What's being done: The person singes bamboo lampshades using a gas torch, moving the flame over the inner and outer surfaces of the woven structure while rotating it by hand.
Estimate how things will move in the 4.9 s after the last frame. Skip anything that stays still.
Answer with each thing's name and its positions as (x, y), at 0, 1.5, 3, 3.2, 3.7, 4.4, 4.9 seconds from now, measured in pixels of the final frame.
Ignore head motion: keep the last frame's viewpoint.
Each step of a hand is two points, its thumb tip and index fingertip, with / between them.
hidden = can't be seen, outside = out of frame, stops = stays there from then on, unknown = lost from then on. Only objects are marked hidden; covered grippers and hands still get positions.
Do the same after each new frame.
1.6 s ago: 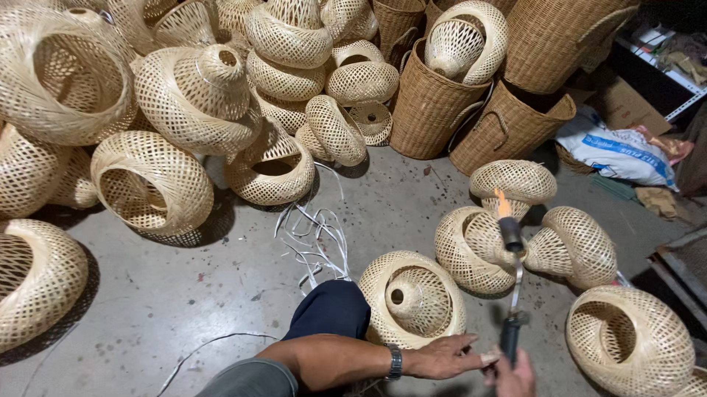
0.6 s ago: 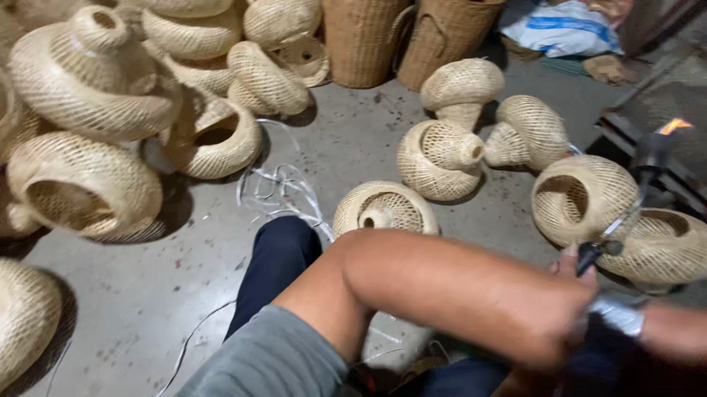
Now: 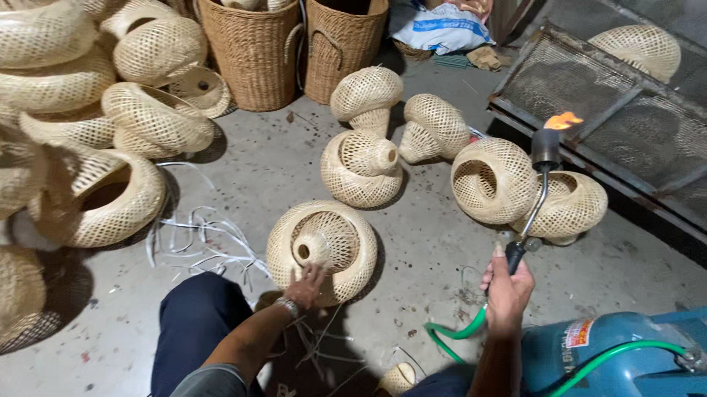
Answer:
woven bamboo lampshade: (321, 253) (327, 225) (313, 162) (307, 173) (311, 193) (328, 230) (351, 273)
gas torch with green hose: (530, 221) (481, 211) (403, 242) (414, 241) (463, 256) (516, 228) (466, 256)
left hand: (325, 318)/(322, 277) (326, 248)/(306, 235) (301, 147)/(283, 141) (294, 151)/(274, 146) (256, 143)/(241, 149) (257, 170)/(260, 169) (297, 214)/(296, 216)
right hand: (497, 250)/(496, 260) (460, 236)/(462, 248) (429, 274)/(432, 272) (434, 275)/(439, 283) (487, 296)/(491, 312) (491, 279)/(493, 279) (438, 280)/(426, 269)

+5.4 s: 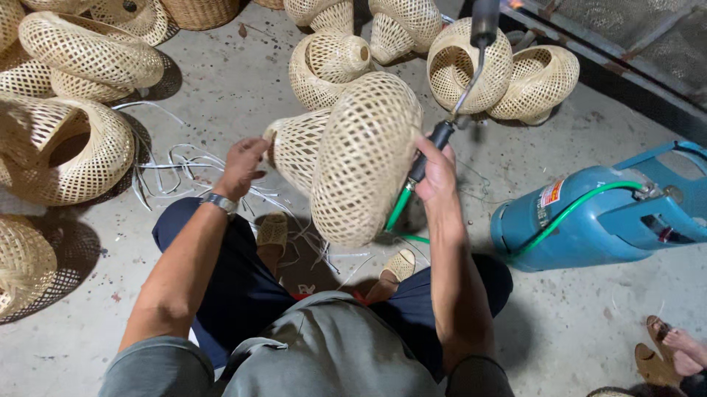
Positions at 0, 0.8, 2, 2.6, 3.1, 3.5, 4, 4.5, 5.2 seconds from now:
woven bamboo lampshade: (351, 158) (363, 158) (281, 109) (278, 114) (281, 100) (280, 72) (276, 52) (280, 57) (293, 87)
gas torch with green hose: (464, 97) (389, 103) (473, 110) (505, 101) (512, 103) (519, 87) (501, 94) (495, 85) (505, 45)
left hand: (265, 140)/(264, 141) (323, 198)/(291, 162) (207, 122)/(192, 77) (188, 116)/(180, 71) (177, 111)/(192, 89) (179, 107)/(206, 93) (185, 102)/(216, 89) (189, 108)/(224, 95) (199, 109)/(215, 93)
right hand: (415, 139)/(420, 139) (361, 155)/(369, 154) (519, 142)/(519, 142) (558, 132)/(561, 142) (573, 133)/(565, 135) (563, 136)/(567, 123) (534, 144)/(537, 138) (526, 121)/(527, 132) (549, 71)/(551, 97)

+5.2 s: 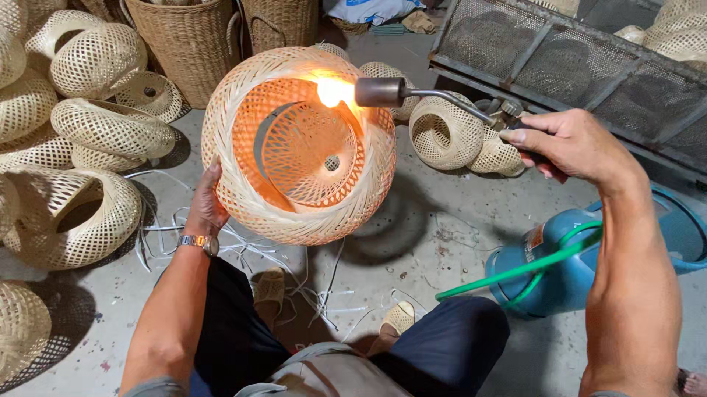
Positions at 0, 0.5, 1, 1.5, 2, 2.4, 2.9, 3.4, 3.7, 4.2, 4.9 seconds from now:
woven bamboo lampshade: (298, 146) (286, 152) (276, 96) (271, 85) (254, 86) (259, 90) (316, 142) (366, 169) (366, 205) (307, 163) (263, 155)
gas torch with green hose: (475, 112) (495, 120) (483, 137) (446, 150) (414, 180) (431, 144) (430, 83) (430, 85) (414, 109) (454, 187) (456, 151)
left hand: (215, 165)/(229, 151) (191, 162)/(212, 146) (187, 150)/(227, 134) (207, 147)/(246, 132) (215, 149)/(224, 135) (222, 166)/(224, 151) (298, 220)/(276, 210) (316, 187)/(263, 141) (338, 168)/(331, 110) (247, 149)/(228, 131) (183, 153)/(202, 142)
right hand: (512, 132)/(518, 152) (533, 141)/(539, 163) (522, 170)/(517, 182) (472, 190)/(470, 201) (442, 215)/(440, 206) (453, 182)/(450, 191) (393, 135)/(435, 125) (426, 149)/(453, 133) (413, 164)/(442, 142) (489, 204)/(498, 218) (492, 175)/(502, 200)

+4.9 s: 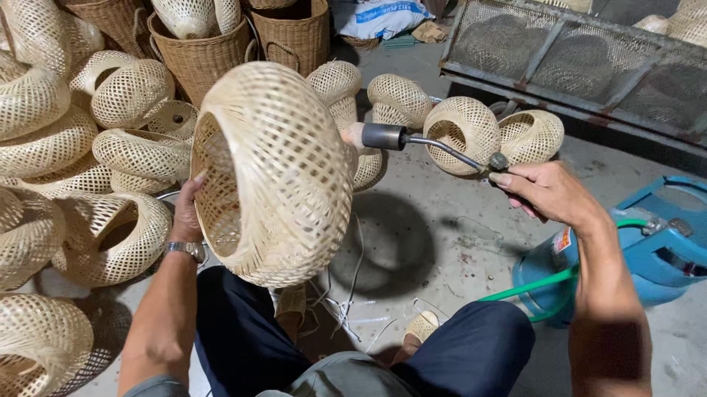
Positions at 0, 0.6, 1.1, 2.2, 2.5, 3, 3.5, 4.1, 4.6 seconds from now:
woven bamboo lampshade: (274, 173) (249, 166) (244, 175) (185, 134) (204, 131) (209, 118) (251, 160) (239, 98) (258, 127)
gas torch with green hose: (462, 157) (453, 158) (465, 156) (498, 127) (464, 157) (448, 184) (465, 117) (446, 171) (437, 139)
left hand: (199, 177)/(216, 166) (201, 173)/(226, 164) (206, 168)/(231, 159) (190, 171)/(217, 158) (192, 163)/(219, 150) (201, 155)/(229, 142) (198, 167)/(227, 154) (210, 163)/(242, 152) (217, 184)/(244, 173)
right hand: (500, 179)/(513, 203) (499, 174)/(504, 193) (514, 164)/(518, 180) (543, 153)/(540, 175) (511, 173)/(520, 196) (490, 196)/(492, 212) (516, 135)/(518, 153) (480, 204)/(486, 223) (474, 168)/(479, 189)

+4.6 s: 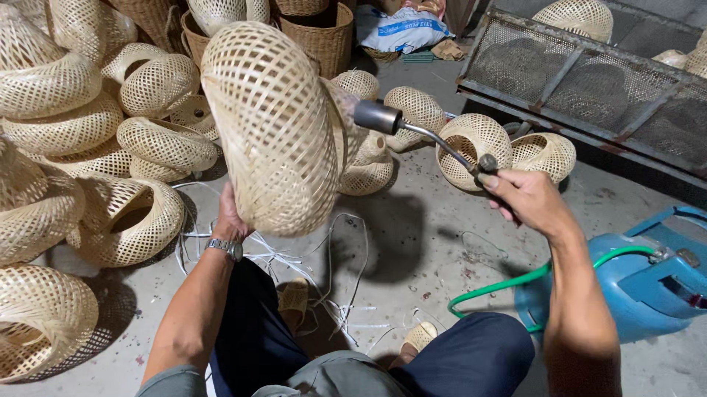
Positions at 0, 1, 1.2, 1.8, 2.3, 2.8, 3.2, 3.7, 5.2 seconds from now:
woven bamboo lampshade: (282, 128) (259, 134) (270, 141) (263, 152) (270, 156) (265, 102) (235, 108) (275, 124) (384, 226)
gas torch with green hose: (454, 152) (431, 117) (414, 108) (461, 133) (449, 141) (427, 200) (413, 191) (421, 162) (454, 133)
left hand: (238, 178)/(264, 171) (225, 183)/(253, 176) (227, 186)/(251, 180) (227, 177)/(249, 165) (230, 178)/(255, 167) (234, 155)/(265, 151) (234, 169)/(236, 165) (266, 191)/(232, 190) (329, 222)/(295, 192)
right hand: (489, 182)/(492, 203) (464, 146)/(470, 167) (447, 136)/(457, 155) (491, 160)/(491, 182) (477, 162)/(478, 180) (452, 230)/(452, 247) (441, 220)/(443, 233) (435, 195)/(437, 203) (439, 189)/(473, 178)

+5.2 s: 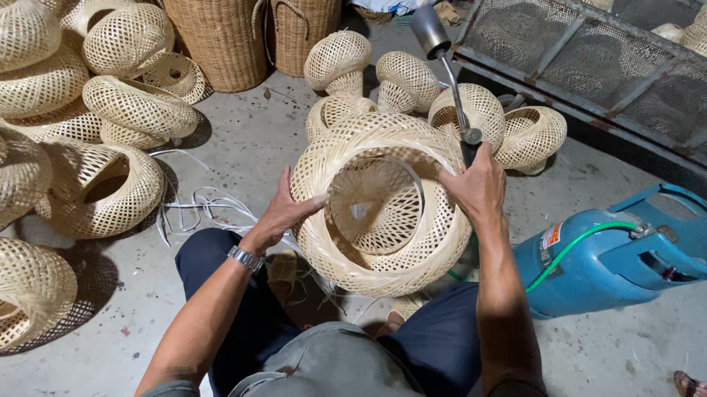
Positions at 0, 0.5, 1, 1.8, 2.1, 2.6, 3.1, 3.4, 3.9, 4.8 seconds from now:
woven bamboo lampshade: (380, 203) (358, 200) (343, 175) (325, 144) (315, 139) (299, 125) (284, 102) (283, 99) (271, 83) (309, 95)
gas torch with green hose: (457, 105) (450, 149) (386, 163) (387, 146) (385, 167) (417, 137) (447, 157) (443, 149) (419, 169) (367, 122)
left hand: (322, 198)/(285, 166) (306, 199)/(302, 189) (306, 189)/(288, 179) (310, 174)/(247, 166) (310, 166)/(240, 158) (284, 157)/(216, 131) (244, 146)/(209, 134) (246, 149)/(217, 142) (254, 143)/(201, 135) (281, 158)/(222, 139)
right hand: (439, 166)/(474, 155) (467, 194)/(472, 191) (397, 194)/(411, 193) (401, 185)/(415, 179) (400, 196)/(414, 187) (436, 173)/(444, 171) (467, 196)/(465, 204) (459, 192)/(461, 202) (443, 203)/(449, 192) (385, 143)/(398, 137)

